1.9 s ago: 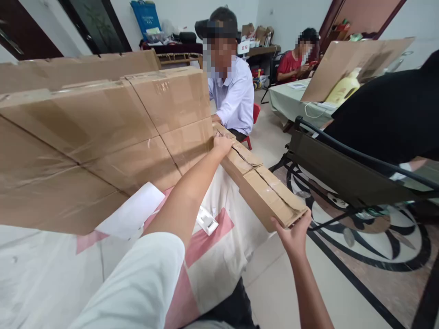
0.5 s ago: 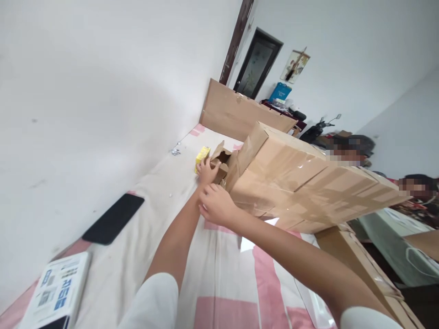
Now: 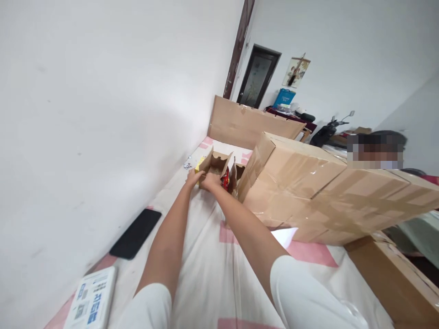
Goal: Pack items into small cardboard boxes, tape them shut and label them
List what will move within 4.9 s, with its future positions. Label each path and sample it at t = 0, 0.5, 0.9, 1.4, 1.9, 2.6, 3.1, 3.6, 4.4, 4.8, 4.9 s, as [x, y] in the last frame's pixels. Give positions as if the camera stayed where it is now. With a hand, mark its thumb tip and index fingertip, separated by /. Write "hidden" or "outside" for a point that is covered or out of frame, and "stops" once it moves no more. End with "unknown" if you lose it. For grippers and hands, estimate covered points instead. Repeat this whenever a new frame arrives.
small cardboard box with round stamp: [218, 169] [222, 208] outside outside outside outside outside outside outside outside outside
yellow product box: [200, 165] [197, 225] outside outside outside [303, 328] outside outside hidden hidden hidden
left hand: [206, 167]/[202, 166] [179, 211]/[186, 220] outside outside outside outside/[287, 316] outside/[286, 312] outside outside outside outside/[290, 327]
right hand: [200, 180]/[205, 176] [212, 233]/[218, 218] outside outside outside outside outside outside outside outside/[370, 324] outside

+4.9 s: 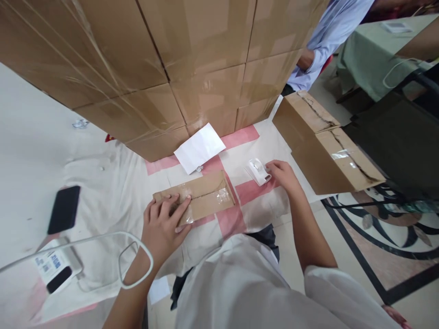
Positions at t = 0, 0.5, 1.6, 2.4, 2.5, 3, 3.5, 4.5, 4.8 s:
left hand: [188, 218]/[188, 199] [231, 230]/[236, 214] [267, 179]/[258, 160] [264, 215]/[268, 213] [252, 224]/[258, 221] [187, 226]/[189, 223] [185, 208]/[181, 204] [189, 207]/[186, 198] [190, 209]/[187, 198]
right hand: [268, 165]/[266, 169] [262, 171]/[264, 177] [272, 186]/[278, 196] [264, 218]/[276, 236] [252, 219]/[263, 230] [212, 206]/[202, 193] stops

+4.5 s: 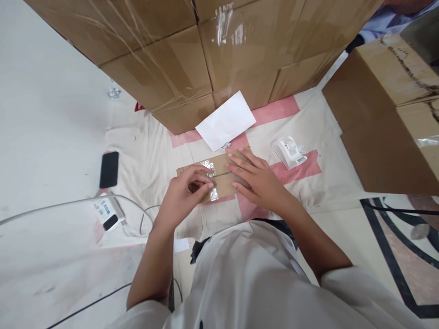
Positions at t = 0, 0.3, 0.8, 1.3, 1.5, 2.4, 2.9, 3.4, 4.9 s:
small cardboard box with round stamp: [214, 177] [214, 177] [212, 178] [215, 193] [218, 198] stops
strip of clear tape: hidden hidden hidden hidden [226, 143] [232, 144] [219, 149] [224, 158] [209, 199]
left hand: [212, 183]/[209, 174] [212, 185]/[210, 174] [214, 186]/[204, 160] [203, 176]/[205, 177] [199, 181]/[202, 183] [200, 178]/[203, 180] [219, 156]/[218, 150] [205, 160]/[202, 162] [168, 179]/[179, 180]
right hand: [234, 182]/[225, 168] [234, 182]/[224, 168] [234, 182]/[225, 169] [238, 192]/[228, 183] [245, 149]/[235, 147] [236, 146]/[229, 145] [224, 154]/[220, 145] [250, 161]/[248, 156] [248, 188]/[250, 190]

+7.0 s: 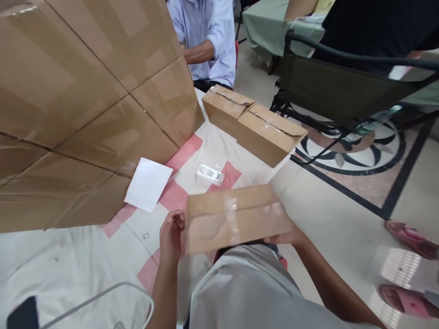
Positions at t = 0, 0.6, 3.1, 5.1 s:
small cardboard box with round stamp: [235, 218] [336, 180] [256, 124] [256, 124]
left hand: [178, 215]/[186, 214] [203, 217]/[206, 219] [43, 227]/[53, 215] unknown
right hand: [266, 240]/[260, 205] [331, 209]/[356, 194] unknown

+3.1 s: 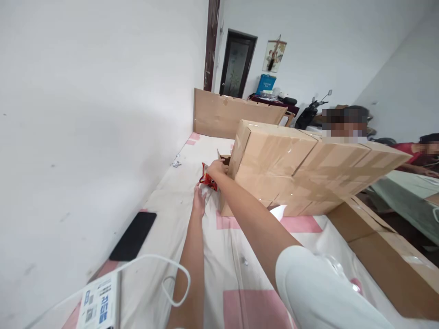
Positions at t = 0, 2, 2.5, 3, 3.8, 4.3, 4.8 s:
small cardboard box with black writing: hidden [291, 307] outside outside outside [309, 324] [302, 316]
red snack packet: [207, 178] hidden hidden hidden [269, 294] [269, 294] hidden

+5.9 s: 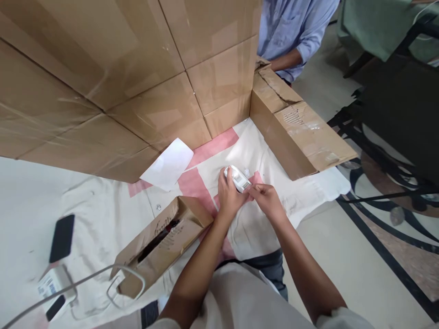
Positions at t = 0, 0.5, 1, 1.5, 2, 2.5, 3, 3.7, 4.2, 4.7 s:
small cardboard box with black writing: [162, 245] [162, 245] [162, 245] [162, 245] [156, 249] [167, 235] [169, 233] [168, 235] [177, 230] [172, 229]
white paper sheet: [167, 165] [167, 165] [167, 165] [167, 165] [167, 165] [167, 165] [167, 165] [167, 165] [167, 165] [195, 171]
left hand: [249, 186]/[230, 166] [251, 187]/[230, 166] [246, 215]/[250, 211] [169, 328]/[182, 316] [127, 281]/[124, 284] [152, 256]/[138, 251] [144, 240]/[144, 229] [119, 259]/[110, 245] [131, 253]/[130, 236] [127, 259]/[130, 241]
right hand: [247, 187]/[259, 199] [250, 188]/[261, 202] [252, 218]/[267, 234] [230, 226]/[245, 230] [166, 245]/[154, 225] [168, 238]/[160, 224] [168, 237]/[161, 223] [257, 179]/[257, 176] [181, 189]/[170, 175] [196, 184]/[199, 184]

